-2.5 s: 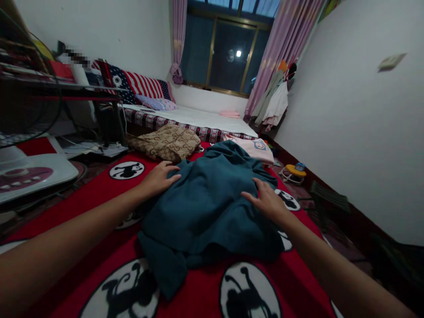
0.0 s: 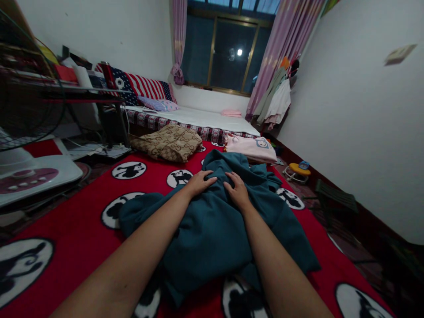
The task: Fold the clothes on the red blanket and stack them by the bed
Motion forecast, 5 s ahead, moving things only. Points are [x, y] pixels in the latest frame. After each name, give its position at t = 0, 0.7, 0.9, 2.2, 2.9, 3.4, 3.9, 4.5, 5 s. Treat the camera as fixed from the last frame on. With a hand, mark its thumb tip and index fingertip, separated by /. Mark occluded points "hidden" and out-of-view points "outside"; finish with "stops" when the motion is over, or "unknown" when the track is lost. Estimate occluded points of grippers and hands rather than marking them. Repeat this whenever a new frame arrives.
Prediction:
dark teal long-sleeved garment: [216, 215] [215, 215] [215, 215] [226, 226] [234, 224] [238, 218] [216, 202] [215, 204] [206, 210]
left hand: [217, 178]/[213, 172] [214, 174]/[212, 172] [202, 170]/[197, 178] [238, 206]/[240, 205] [240, 209]/[241, 209] [246, 196]/[254, 197] [182, 154]/[182, 150] [171, 192]/[169, 175] [135, 222]/[144, 215]
right hand: [225, 183]/[225, 174] [225, 183]/[225, 174] [225, 182]/[225, 174] [214, 187]/[219, 170] [235, 170]/[236, 170] unknown

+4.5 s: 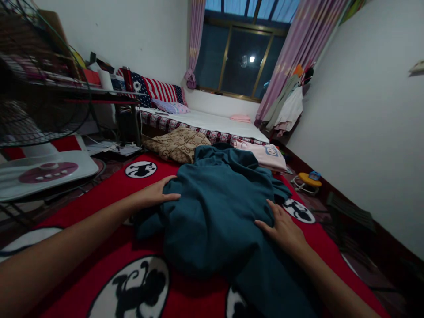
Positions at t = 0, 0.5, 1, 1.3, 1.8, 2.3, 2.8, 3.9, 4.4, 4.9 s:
dark teal long-sleeved garment: [222, 210] [213, 215] [226, 215] [225, 216] [227, 216] [215, 215] [225, 212] [224, 203] [231, 209] [229, 206]
left hand: [181, 195]/[178, 177] [147, 221]/[154, 215] [218, 190]/[218, 179] [222, 194]/[219, 182] [218, 182]/[218, 177] [190, 168]/[187, 165] [221, 202]/[226, 202] [171, 152]/[173, 148] [203, 180]/[205, 176] [213, 183]/[210, 179]
right hand: [256, 219]/[266, 200] [272, 232]/[267, 220] [271, 190]/[276, 176] [261, 195]/[261, 188] [280, 186]/[285, 184] [226, 183]/[227, 181] [222, 184]/[220, 179] [224, 182]/[221, 181] [246, 176]/[242, 176] [246, 166]/[241, 161]

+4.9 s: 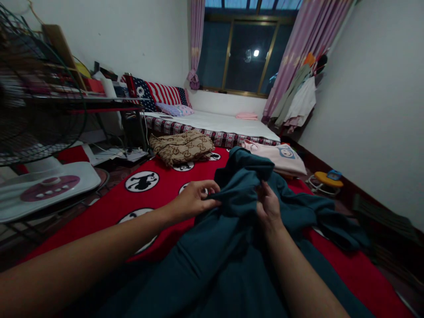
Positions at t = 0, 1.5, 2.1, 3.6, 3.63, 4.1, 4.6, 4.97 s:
dark teal long-sleeved garment: [242, 228] [230, 225] [232, 221] [230, 228] [232, 228] [236, 224] [232, 244] [240, 242]
left hand: [220, 200]/[217, 194] [220, 183]/[215, 175] [204, 174]/[193, 166] [180, 199]/[176, 199] [177, 201]/[173, 202] [164, 291]/[152, 271] [170, 309]/[194, 280] [161, 253]/[162, 251]
right hand: [259, 176]/[252, 170] [260, 196]/[257, 194] [264, 186]/[280, 175] [233, 285]/[226, 256] [217, 316]/[210, 272] [227, 244]/[223, 246] [262, 212]/[255, 211] outside

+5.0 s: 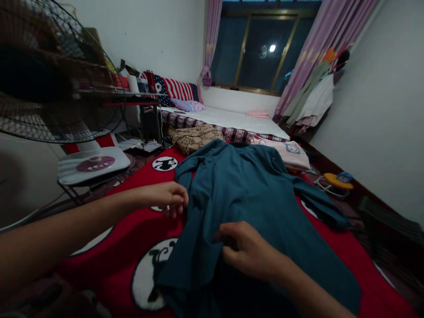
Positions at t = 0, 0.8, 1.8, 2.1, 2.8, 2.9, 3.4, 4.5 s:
dark teal long-sleeved garment: [245, 203] [232, 208] [244, 213] [239, 208] [227, 202] [227, 202] [235, 208] [243, 210]
left hand: [187, 207]/[187, 208] [206, 180]/[208, 179] [227, 212]/[232, 198] [225, 217]/[234, 206] [185, 178]/[178, 177] [177, 166]/[173, 164] [241, 158]/[254, 146] [222, 188]/[217, 184]
right hand: [223, 251]/[215, 247] [277, 251]/[268, 244] [348, 273]/[335, 264] [300, 221]/[299, 218] [234, 194]/[238, 185] [239, 190]/[240, 185] [246, 190]/[245, 185] [248, 160]/[250, 156]

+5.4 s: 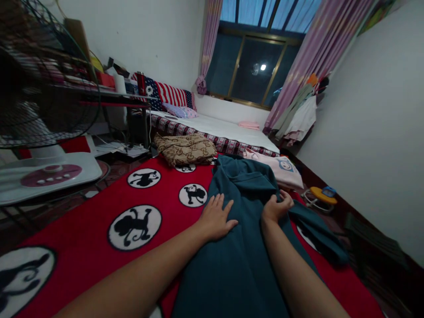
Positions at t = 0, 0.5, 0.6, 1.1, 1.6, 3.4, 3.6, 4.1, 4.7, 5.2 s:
dark teal long-sleeved garment: [248, 230] [247, 217] [246, 215] [243, 212] [244, 219] [250, 228] [250, 233] [248, 223] [245, 237] [250, 229]
left hand: [239, 222]/[233, 202] [240, 223]/[233, 202] [240, 223]/[234, 199] [240, 221]/[233, 199] [239, 220]/[231, 199] [232, 204]/[226, 194] [216, 190]/[217, 186] [225, 199]/[222, 195] [224, 201]/[227, 201] [220, 224]/[219, 212]
right hand: [276, 196]/[280, 187] [230, 166]/[237, 159] [233, 162]/[233, 159] [230, 166]/[230, 163] [219, 173]/[217, 169] unknown

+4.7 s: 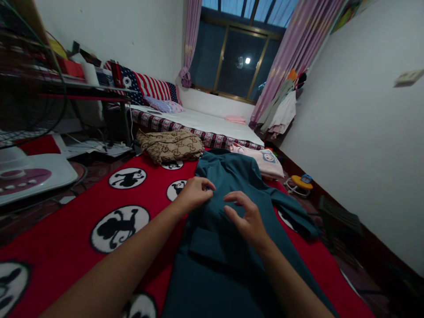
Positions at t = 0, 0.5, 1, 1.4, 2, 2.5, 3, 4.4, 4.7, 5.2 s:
dark teal long-sleeved garment: [232, 225] [236, 217] [235, 216] [240, 219] [240, 221] [233, 225] [237, 223] [228, 229] [215, 225] [215, 226]
left hand: [211, 194]/[215, 194] [208, 217]/[208, 206] [211, 196]/[213, 190] [223, 191]/[223, 179] [217, 192]/[213, 182] [220, 198]/[216, 187] [221, 199]/[217, 188] [203, 182]/[206, 179] [184, 170]/[184, 165] [216, 190]/[220, 190]
right hand: [225, 209]/[223, 205] [215, 263]/[214, 238] [209, 232]/[209, 220] [208, 237]/[203, 214] [208, 233]/[204, 214] [263, 205]/[258, 199] [310, 212]/[309, 210] [287, 266]/[273, 242] [253, 267]/[241, 243] [235, 239]/[231, 228]

